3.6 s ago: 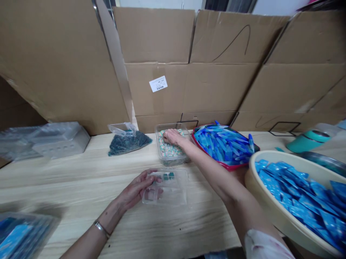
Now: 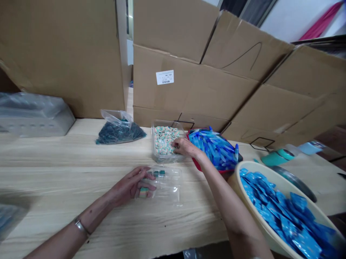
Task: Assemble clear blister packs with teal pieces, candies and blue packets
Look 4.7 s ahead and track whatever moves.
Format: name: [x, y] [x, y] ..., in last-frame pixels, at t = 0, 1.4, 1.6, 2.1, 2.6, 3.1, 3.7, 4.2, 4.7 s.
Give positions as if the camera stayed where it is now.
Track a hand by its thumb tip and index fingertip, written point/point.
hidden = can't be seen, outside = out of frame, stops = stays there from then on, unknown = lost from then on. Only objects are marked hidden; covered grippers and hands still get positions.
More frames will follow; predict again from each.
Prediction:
clear blister pack: [159, 185] [159, 186] [159, 187] [159, 186] [156, 185] [152, 179] [152, 185] [152, 182] [161, 184]
small pastel candies: [144, 192] [143, 192] [143, 192] [143, 192] [142, 191] [143, 185] [144, 193] [145, 194] [146, 195]
left hand: [145, 171]/[150, 169] [145, 172]/[150, 169] [145, 172]/[151, 169] [145, 171]/[150, 169] [143, 170]/[149, 168] [142, 170]/[147, 167] [143, 174]/[145, 171] [143, 174]/[146, 170] [148, 178]/[151, 173]
right hand: [175, 151]/[174, 150] [165, 151]/[166, 155] [166, 149]/[163, 151] [166, 150]/[162, 150] [167, 148]/[162, 147] [146, 188]/[148, 183] [152, 193]/[148, 189] [145, 199]/[142, 198] unknown

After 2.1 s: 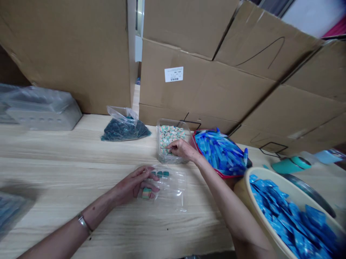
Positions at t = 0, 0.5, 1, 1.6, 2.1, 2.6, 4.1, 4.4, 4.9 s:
clear blister pack: [163, 188] [160, 186] [156, 180] [156, 186] [156, 183] [166, 186] [152, 180] [151, 180] [158, 190]
small pastel candies: [146, 193] [145, 192] [146, 186] [147, 194] [148, 195] [150, 197] [130, 180] [132, 181] [141, 195]
blue stick tube: hidden hidden hidden hidden hidden hidden [152, 160] [152, 162] [162, 177]
left hand: [149, 172]/[155, 169] [148, 171]/[153, 168] [147, 170]/[151, 167] [147, 174]/[149, 171] [147, 175]/[150, 170] [152, 179]/[155, 174] [139, 163]/[144, 161] [139, 164]/[143, 163] [150, 179]/[154, 175]
right hand: [171, 151]/[167, 150] [172, 148]/[167, 147] [150, 190]/[151, 184] [155, 194]/[152, 190] [148, 200]/[146, 199] unknown

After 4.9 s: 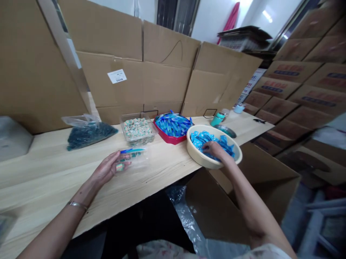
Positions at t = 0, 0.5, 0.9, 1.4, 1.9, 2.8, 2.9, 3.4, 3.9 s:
clear blister pack: [131, 160] [133, 160] [134, 157] [126, 151] [83, 211] [78, 242] [78, 241] [70, 245] [73, 244]
small pastel candies: [119, 167] [122, 167] [125, 164] [115, 160] [68, 235] outside outside outside outside
blue stick tube: [131, 151] [133, 152] [132, 148] [122, 142] [73, 199] [55, 245] [56, 244] [47, 252] [52, 248]
blue packet: hidden [210, 137] [144, 153] [133, 152] [97, 202] [89, 230] [89, 229] [85, 230] [89, 234]
left hand: [122, 154]/[126, 152] [123, 155]/[127, 153] [121, 154]/[124, 152] [111, 148]/[115, 148] [58, 220]/[65, 211] outside/[67, 242] outside/[69, 241] outside/[68, 246] outside
right hand: [205, 151]/[202, 150] [204, 136]/[205, 136] [147, 150]/[149, 146] [153, 155]/[150, 154] [141, 167]/[137, 172] [89, 253]/[94, 252] [90, 253]/[93, 250] [79, 251]/[82, 243] [100, 213]/[104, 203]

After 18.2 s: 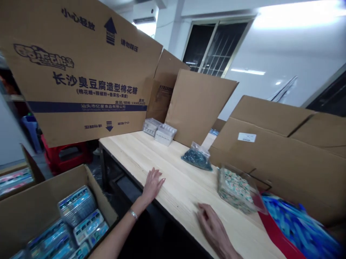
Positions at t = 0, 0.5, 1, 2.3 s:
empty clear blister tray: [167, 130] hidden hidden [167, 196]
left hand: [164, 179]/[163, 174] [161, 179]/[161, 174] [161, 179]/[161, 175] [188, 205]/[174, 180]

